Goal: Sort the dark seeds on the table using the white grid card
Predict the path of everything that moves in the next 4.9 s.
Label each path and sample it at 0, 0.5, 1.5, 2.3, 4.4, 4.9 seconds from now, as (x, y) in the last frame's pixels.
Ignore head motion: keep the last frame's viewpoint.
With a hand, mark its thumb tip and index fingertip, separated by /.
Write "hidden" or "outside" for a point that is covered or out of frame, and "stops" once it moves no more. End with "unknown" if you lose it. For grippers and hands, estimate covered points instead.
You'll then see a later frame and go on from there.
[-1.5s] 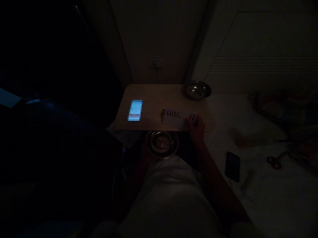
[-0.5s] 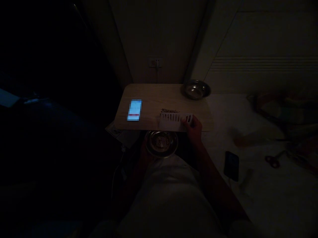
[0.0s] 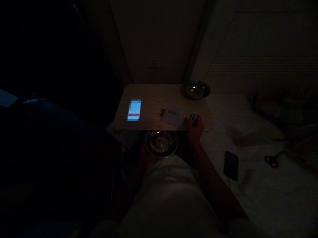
white grid card: (179, 118) (179, 118) (174, 117) (176, 119) (173, 119) (172, 122)
right hand: (188, 118)/(189, 119) (186, 118)/(188, 119) (181, 117)/(182, 118) (183, 119)/(185, 119) (181, 119)/(182, 120) (181, 120)/(182, 120)

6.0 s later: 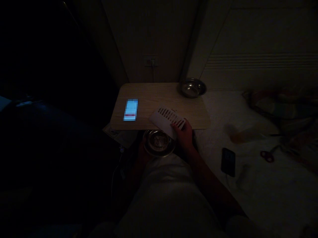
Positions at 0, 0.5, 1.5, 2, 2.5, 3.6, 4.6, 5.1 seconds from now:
white grid card: (167, 122) (170, 128) (191, 120) (194, 113) hidden (184, 121) (188, 114) (172, 125)
right hand: (173, 125)/(176, 124) (174, 131)/(176, 132) (197, 123)/(200, 121) (202, 116)/(205, 115) unknown

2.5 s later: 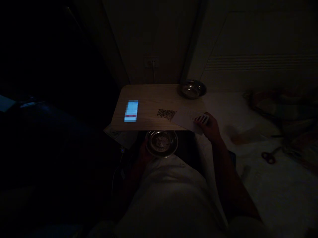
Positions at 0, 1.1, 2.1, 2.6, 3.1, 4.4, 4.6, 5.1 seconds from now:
white grid card: hidden (183, 122) (188, 114) (172, 126) (181, 114) (183, 110) (180, 110) (180, 112)

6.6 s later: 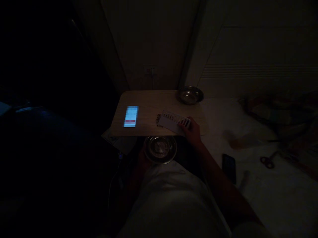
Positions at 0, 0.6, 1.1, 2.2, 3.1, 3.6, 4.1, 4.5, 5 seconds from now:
white grid card: (174, 122) (175, 123) (174, 123) (174, 126) (167, 131) (177, 124) (170, 128) (170, 128) (167, 133)
right hand: (180, 124)/(185, 125) (181, 124)/(185, 125) (180, 125)/(184, 126) (180, 127)/(184, 129) (173, 132)/(177, 133) (183, 127)/(187, 128) (177, 130)/(181, 131) (176, 130)/(180, 131) (174, 133)/(178, 134)

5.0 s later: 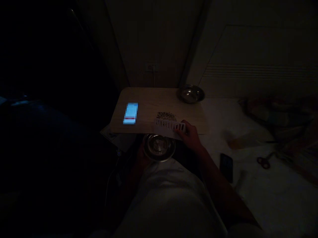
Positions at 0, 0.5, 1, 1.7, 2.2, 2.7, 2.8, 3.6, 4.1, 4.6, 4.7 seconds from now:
white grid card: (169, 130) (184, 122) (182, 120) (179, 124) (180, 125) (177, 125) (177, 125) (177, 126) (178, 126) (177, 127) (177, 129)
right hand: (176, 130)/(180, 131) (191, 124)/(195, 125) (188, 122)/(192, 123) (186, 126)/(190, 127) (186, 127)/(190, 128) (184, 127)/(188, 128) (184, 127)/(188, 128) (183, 127)/(187, 129) (185, 128)/(189, 129) stops

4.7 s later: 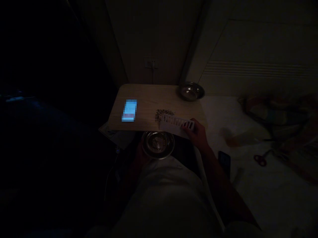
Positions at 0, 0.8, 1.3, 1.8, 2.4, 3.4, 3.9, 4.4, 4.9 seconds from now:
white grid card: (176, 126) (178, 125) (187, 121) (187, 120) (175, 117) (177, 117) (169, 120) (173, 120) (179, 119)
right hand: (183, 128)/(188, 129) (185, 127)/(189, 129) (192, 124)/(196, 125) (194, 122)/(197, 124) (180, 118)/(184, 116) (182, 119)/(186, 117) (175, 121)/(178, 119) (178, 122)/(181, 120) (184, 120)/(188, 118)

